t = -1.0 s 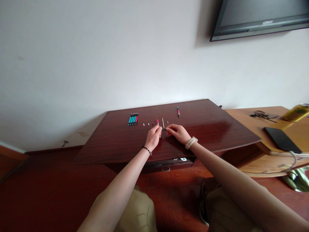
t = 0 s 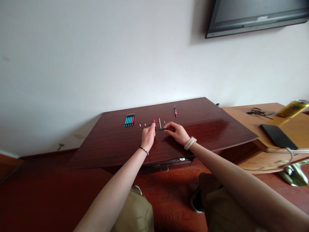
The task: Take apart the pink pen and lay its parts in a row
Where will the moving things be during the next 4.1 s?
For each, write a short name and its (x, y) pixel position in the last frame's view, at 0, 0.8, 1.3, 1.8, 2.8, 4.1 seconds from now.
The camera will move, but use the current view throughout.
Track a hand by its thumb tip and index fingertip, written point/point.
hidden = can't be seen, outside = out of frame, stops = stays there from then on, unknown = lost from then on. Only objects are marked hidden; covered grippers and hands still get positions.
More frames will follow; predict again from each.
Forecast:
black pen grip section: (162, 130) (176, 125) (169, 124) (168, 122) hidden (169, 121)
small pen tip: (155, 130) hidden hidden hidden (160, 125) (175, 121)
left hand: (155, 123)/(152, 134) (158, 125)/(153, 134) (158, 125)/(154, 134) (159, 125)/(155, 135) (160, 125)/(158, 135) (161, 126)/(159, 136)
right hand: (165, 131)/(165, 129) (177, 126)/(175, 123) (171, 125)/(168, 122) (169, 123)/(166, 123) (163, 131)/(160, 125) (176, 121)/(175, 120)

